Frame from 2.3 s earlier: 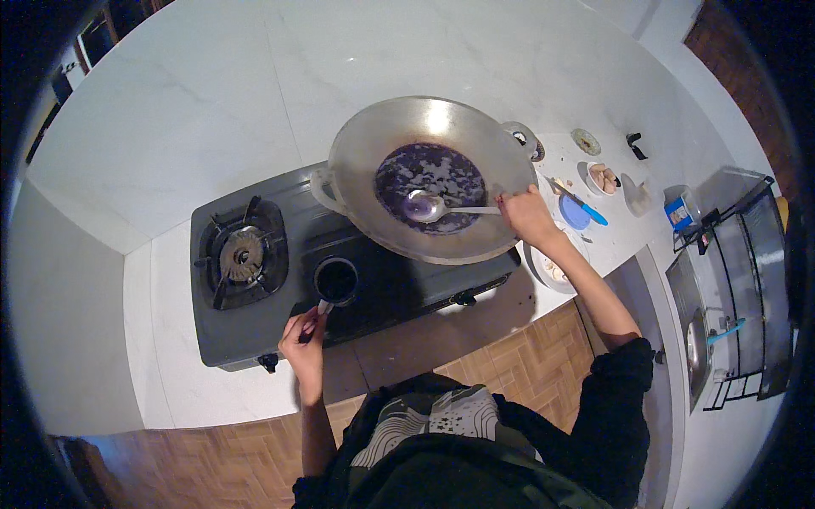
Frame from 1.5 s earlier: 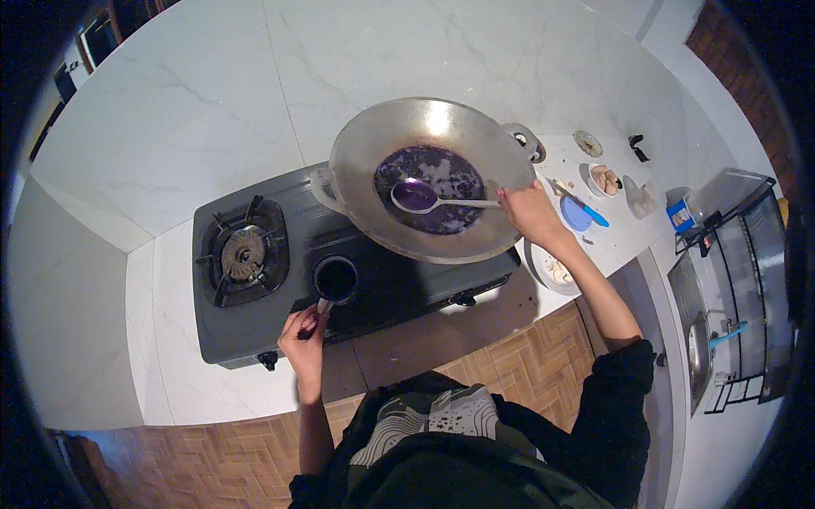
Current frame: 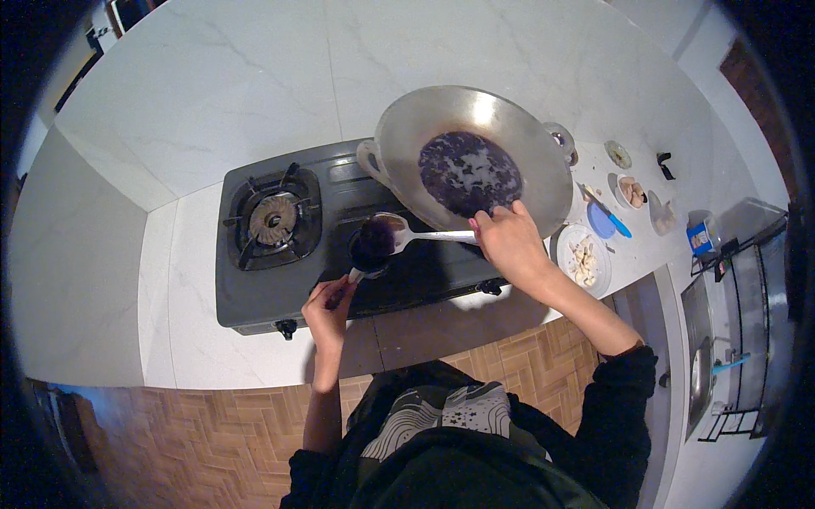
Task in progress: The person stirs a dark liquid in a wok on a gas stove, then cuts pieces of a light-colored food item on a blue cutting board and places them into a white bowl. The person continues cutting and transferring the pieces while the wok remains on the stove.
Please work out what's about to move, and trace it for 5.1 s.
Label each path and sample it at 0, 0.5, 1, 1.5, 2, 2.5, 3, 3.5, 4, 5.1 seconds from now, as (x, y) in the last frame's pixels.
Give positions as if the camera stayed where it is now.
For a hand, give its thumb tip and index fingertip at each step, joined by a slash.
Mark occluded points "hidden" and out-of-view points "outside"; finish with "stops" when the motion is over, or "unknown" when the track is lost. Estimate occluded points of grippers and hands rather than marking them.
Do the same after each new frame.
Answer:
large metal spoon: (413, 235) (411, 232) (490, 190) (484, 207) (479, 203) (463, 185) (450, 204) (423, 228) (415, 235) (443, 200)
right hand: (473, 226)/(486, 230) (466, 223)/(480, 224) (551, 195)/(556, 206) (541, 209)/(545, 217) (531, 204)/(536, 211) (517, 185)/(524, 196) (519, 198)/(529, 208) (492, 213)/(500, 220) (476, 219)/(486, 223) (521, 201)/(526, 211)

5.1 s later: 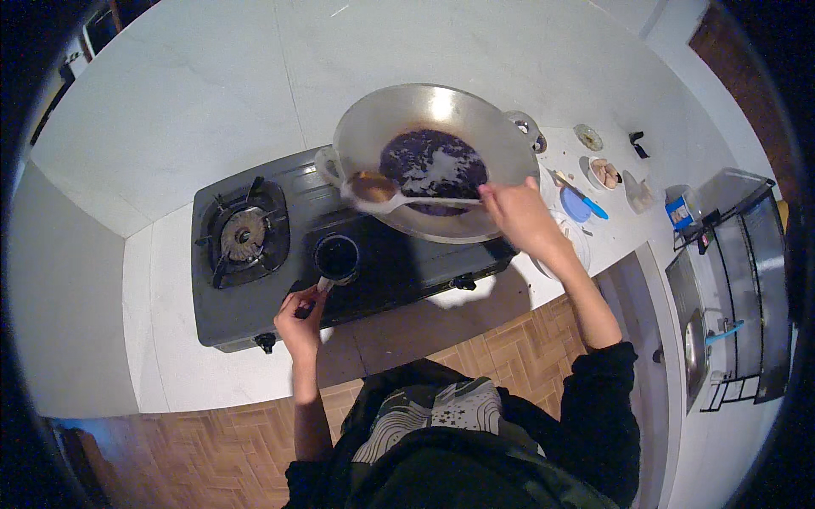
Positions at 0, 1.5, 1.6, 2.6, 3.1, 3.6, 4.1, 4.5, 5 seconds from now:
large metal spoon: (405, 200) (432, 189) (427, 195) (380, 240) (378, 232) (379, 205) (419, 206) (444, 235) (565, 225)
blue-rimmed mug: (337, 258) (338, 259) (338, 259) (338, 263) (338, 260) (329, 260) (288, 268) (282, 272) (284, 275)
right hand: (484, 193)/(491, 203) (491, 186)/(501, 197) (490, 188)/(500, 199) (444, 220)/(455, 224) (434, 216)/(448, 215) (455, 194)/(465, 201) (504, 225)/(501, 232) (518, 256)/(512, 274) (586, 284)/(572, 301)

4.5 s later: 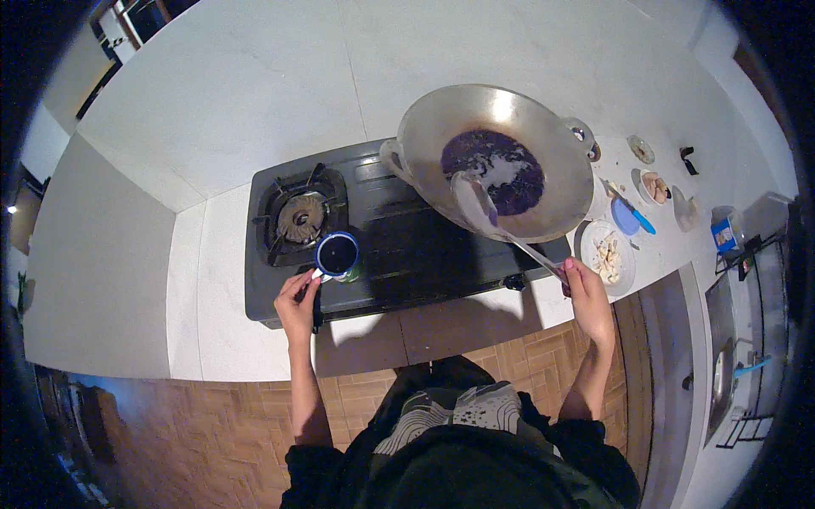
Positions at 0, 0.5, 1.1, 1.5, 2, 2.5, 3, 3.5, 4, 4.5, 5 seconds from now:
large metal spoon: (502, 233) (615, 233) (678, 339) (655, 333) (608, 219) (580, 197) stops
blue-handled knife: (632, 209) (632, 209) (632, 209) (632, 209) (632, 209) (632, 209) (619, 207) (650, 195) (665, 193) (672, 193) (670, 198)
pale chunk of ginger: hidden hidden hidden (611, 188) (611, 188) (611, 188) (611, 188) (604, 186) (609, 191) (620, 211) (631, 217)
left hand: (317, 280)/(310, 272) (357, 320)/(355, 314) (558, 371)/(559, 362) (599, 345)/(601, 342) (600, 300)/(597, 295) (593, 285)/(587, 284) (627, 245)/(621, 245) (600, 196)/(588, 185) (609, 198)/(595, 189) (614, 215)/(607, 207) (626, 226)/(619, 213)
right hand: (568, 260)/(561, 278) (630, 294)/(614, 310) (664, 381)/(651, 389) (647, 367)/(637, 373) (619, 237)/(614, 244) (595, 212)/(594, 217) (623, 227)/(623, 213) (648, 231)/(643, 214) (661, 231)/(654, 212) (665, 228)/(658, 210) (658, 227)/(658, 219)

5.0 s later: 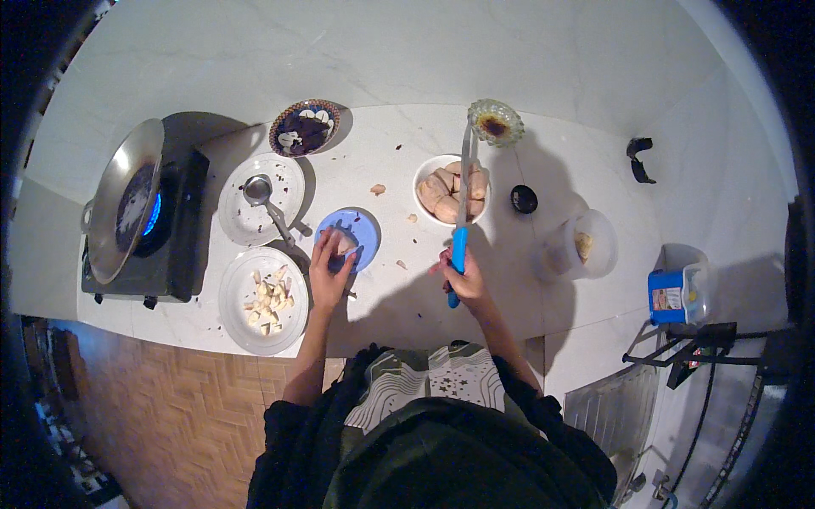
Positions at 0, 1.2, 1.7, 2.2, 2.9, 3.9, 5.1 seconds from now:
blue-handled knife: (462, 216) (380, 265) (378, 262) (375, 261) (362, 246) (373, 258) (377, 252)
right hand: (439, 265)/(446, 250) (410, 295)/(412, 293) (408, 289)/(411, 291) (399, 289)/(405, 287) (378, 269)/(387, 261) (399, 286)/(407, 283) (404, 282)/(411, 277)

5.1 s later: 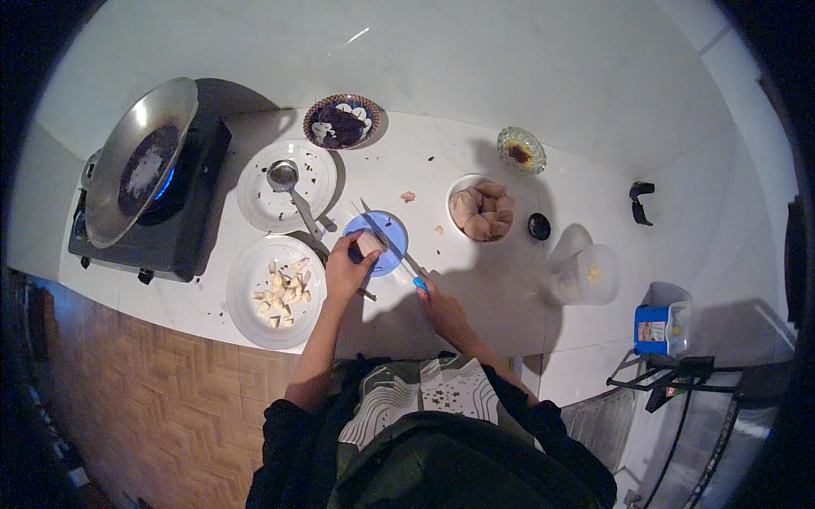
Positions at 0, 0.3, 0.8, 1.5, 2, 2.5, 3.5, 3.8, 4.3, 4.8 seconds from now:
blue-handled knife: (401, 258) (398, 257) (393, 259) (397, 257) (407, 262) (403, 274) (398, 277) (394, 271) (385, 252) (401, 264)
left hand: (376, 254)/(358, 235) (375, 256)/(356, 239) (373, 257)/(353, 238) (371, 250)/(357, 222) (324, 273)/(320, 261) (358, 265)/(342, 241) (375, 261)/(357, 240) (375, 262)/(357, 240) (382, 265)/(366, 245) (384, 263)/(364, 244)
right hand: (421, 291)/(426, 287) (417, 288)/(422, 283) (417, 289)/(419, 284) (421, 284)/(417, 293) (429, 288)/(422, 305) (427, 302)/(426, 312) (418, 304)/(422, 306) (413, 297)/(419, 295) (401, 275)/(408, 269) (422, 290)/(424, 297)

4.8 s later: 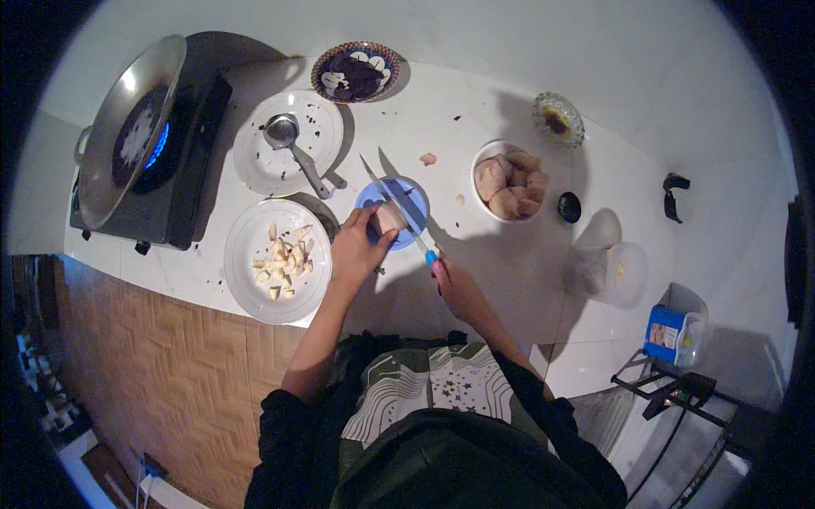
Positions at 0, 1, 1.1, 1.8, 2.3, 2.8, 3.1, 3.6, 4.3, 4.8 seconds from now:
right hand: (435, 264)/(438, 270) (424, 266)/(431, 263) (423, 263)/(430, 258) (432, 253)/(435, 250) (436, 270)/(437, 276) (421, 256)/(428, 251) (417, 250)/(427, 245) (433, 264)/(435, 259) (429, 271)/(435, 269) (426, 250)/(432, 247)

